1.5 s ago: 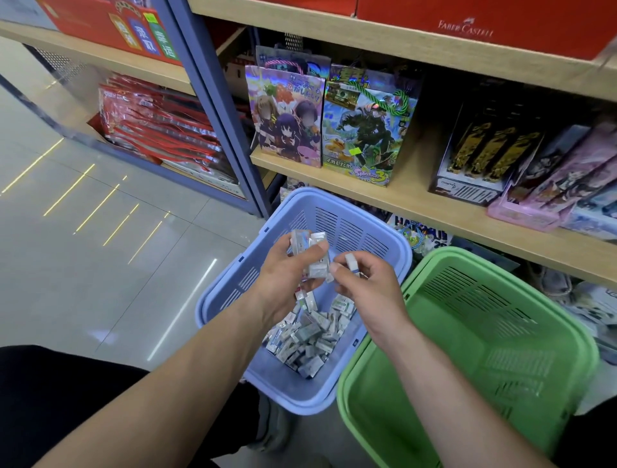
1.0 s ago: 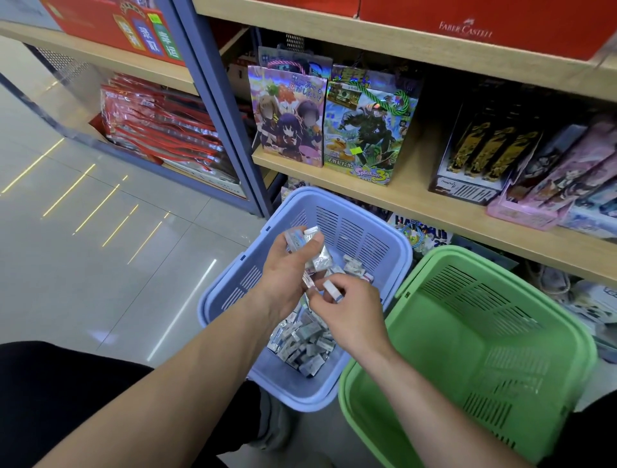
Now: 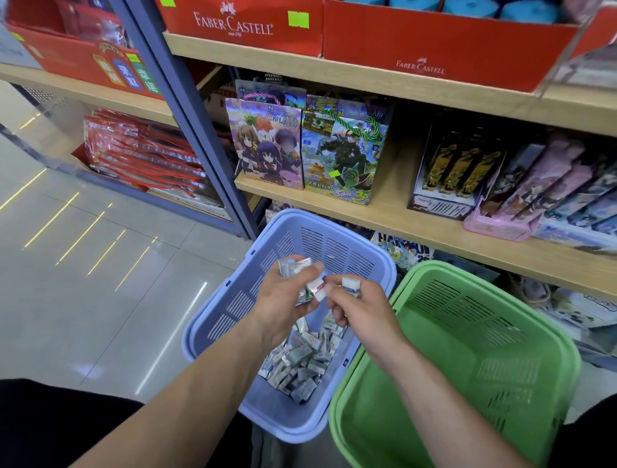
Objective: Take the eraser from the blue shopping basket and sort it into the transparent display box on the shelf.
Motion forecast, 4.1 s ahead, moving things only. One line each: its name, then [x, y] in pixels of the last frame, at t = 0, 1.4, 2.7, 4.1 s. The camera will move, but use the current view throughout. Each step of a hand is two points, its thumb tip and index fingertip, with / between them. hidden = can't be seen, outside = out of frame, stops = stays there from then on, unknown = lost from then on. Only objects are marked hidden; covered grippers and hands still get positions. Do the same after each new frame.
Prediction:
bunch of wrapped erasers: [301, 277] outside outside outside
white eraser with blue label: [350, 285] outside outside outside
white eraser with red label: [317, 289] outside [554, 5] [517, 27]
left hand: [323, 265]/[308, 259] outside outside outside
right hand: [327, 286]/[321, 282] outside outside outside

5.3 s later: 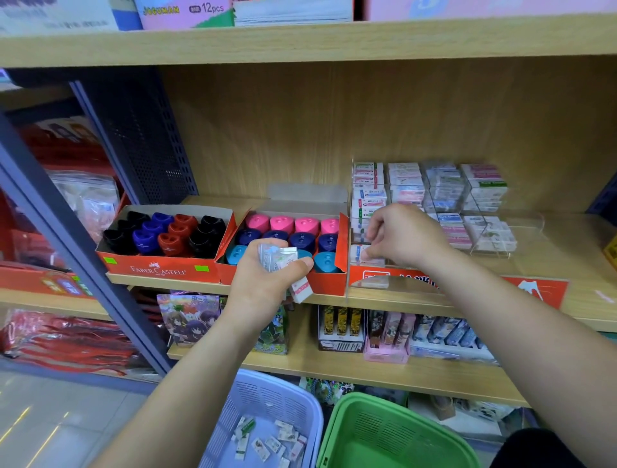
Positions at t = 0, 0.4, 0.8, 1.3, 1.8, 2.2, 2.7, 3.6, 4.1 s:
bunch of wrapped erasers: [280, 261] [280, 261] [278, 261] [290, 258] [302, 263] [309, 265] [327, 270] [294, 252] [297, 249]
white eraser with red label: [301, 289] [301, 291] [299, 291] [313, 290] [342, 265] [366, 262] [375, 271] [376, 233] [367, 243]
left hand: [307, 256]/[287, 243] [309, 259]/[290, 246] [307, 261]/[288, 245] [321, 256]/[301, 243] [341, 249]/[326, 243] [346, 264]/[324, 246] [363, 277]/[345, 258] [326, 256]/[310, 242] [325, 251]/[311, 240]
right hand: [361, 258]/[371, 243] [364, 243]/[368, 259] [368, 272]/[360, 257] [372, 269]/[363, 250] [347, 272]/[339, 262] [367, 274]/[362, 237] [372, 260]/[361, 263] [384, 229]/[381, 224] [370, 232]/[372, 232]

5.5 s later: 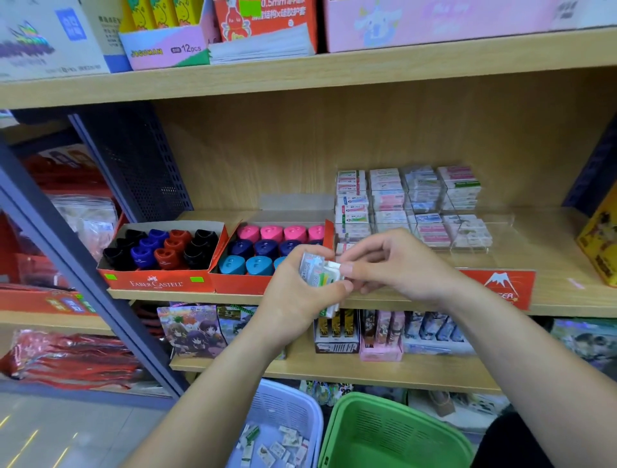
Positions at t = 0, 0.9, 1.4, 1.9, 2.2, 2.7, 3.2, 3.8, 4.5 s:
bunch of wrapped erasers: [319, 274] [320, 272] [368, 227] [380, 208] [383, 212] [375, 218] [338, 228] [342, 240] [339, 228]
white wrapped eraser: [333, 268] [389, 271] [504, 192] [471, 204] [472, 211] [472, 211] [472, 211] [472, 211] hidden
eraser with green sleeve: hidden hidden hidden hidden hidden [397, 218] [365, 244] [379, 258] [428, 226]
left hand: [354, 286]/[335, 257] [351, 279]/[336, 256] [398, 236]/[383, 217] [410, 216]/[396, 198] [412, 221]/[398, 202] [414, 211]/[390, 203] [366, 232]/[357, 216] [371, 249]/[362, 229] [359, 233]/[355, 223]
right hand: [342, 269]/[337, 269] [375, 269]/[377, 255] [502, 186]/[505, 183] [462, 199]/[474, 199] [472, 193]/[469, 197] [409, 230]/[404, 213] [376, 255]/[373, 235] [385, 262]/[377, 258] [431, 211]/[433, 212]

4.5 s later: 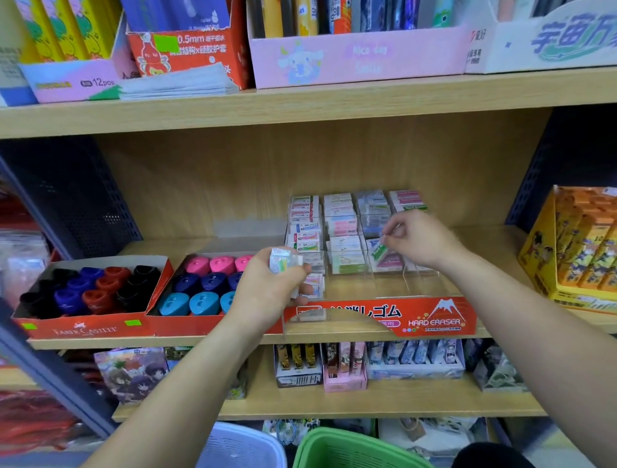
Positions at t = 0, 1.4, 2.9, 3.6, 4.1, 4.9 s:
bunch of wrapped erasers: [284, 262] [290, 276] [310, 259] [292, 264] [298, 279] [266, 258]
white eraser with orange print: hidden hidden [326, 253] [329, 260] [341, 299] [364, 225]
left hand: [305, 266]/[302, 255] [317, 279]/[307, 267] [333, 263]/[337, 254] [318, 266]/[320, 258] [328, 277]/[323, 271] [277, 259]/[277, 241]
right hand: [382, 237]/[384, 238] [333, 278]/[334, 267] [331, 256]/[328, 251] [338, 246]/[333, 243] [335, 275]/[335, 274] [377, 224]/[378, 216]

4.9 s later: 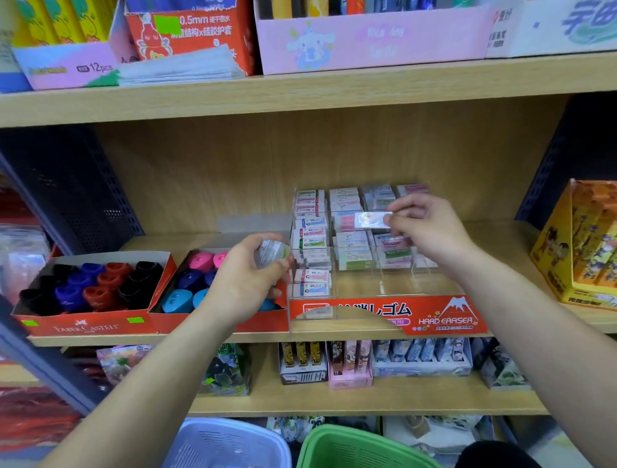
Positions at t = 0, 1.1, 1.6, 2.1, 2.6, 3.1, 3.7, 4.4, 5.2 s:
bunch of wrapped erasers: [272, 254] [357, 246] [335, 249] hidden hidden hidden hidden hidden hidden
white eraser with orange print: [372, 220] [431, 238] hidden hidden hidden hidden hidden hidden hidden
pale eraser with green stripe: hidden [373, 246] [368, 254] [406, 223] [383, 213] [322, 274] [308, 287] [310, 288] hidden
pale blue wrapped eraser: hidden [349, 245] [331, 248] [319, 254] [315, 240] [283, 245] [269, 265] [314, 261] hidden
left hand: [283, 256]/[283, 237] [376, 259]/[368, 235] [357, 258]/[349, 232] [327, 253]/[339, 243] [325, 243]/[319, 226] [283, 247]/[285, 230] [268, 269]/[264, 253] [276, 286]/[275, 254] [227, 366]/[232, 346]
right hand: [387, 219]/[387, 211] [433, 213]/[423, 213] [372, 244]/[367, 239] [417, 218]/[413, 212] [393, 203]/[394, 200] [325, 267]/[328, 262] [316, 284]/[325, 292] [322, 256]/[317, 250] [284, 300]/[280, 299]

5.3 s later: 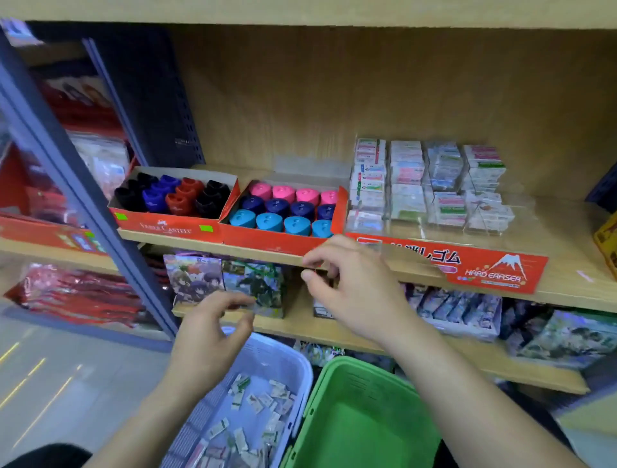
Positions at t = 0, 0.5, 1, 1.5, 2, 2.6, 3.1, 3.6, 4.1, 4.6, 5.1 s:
handful of assorted erasers: hidden hidden hidden outside outside [213, 434] [227, 399] [244, 393] stops
white and blue eraser: hidden hidden hidden hidden hidden hidden [211, 410] [225, 401] [227, 399] [222, 400] [220, 407]
left hand: [251, 314]/[256, 303] [199, 445]/[184, 430] [190, 467]/[195, 446] outside/[190, 458] outside/[193, 449] [192, 454]/[192, 432] [219, 417]/[219, 411] [232, 404]/[230, 398] [235, 404]/[236, 395] [228, 402]/[230, 397] [224, 408]/[226, 393]
right hand: [304, 271]/[302, 264] [253, 402]/[256, 385] outside outside outside [208, 461]/[214, 434] [218, 414]/[224, 402] [243, 397]/[237, 389] [247, 388]/[239, 390] [244, 397]/[246, 386] [248, 389]/[244, 388]

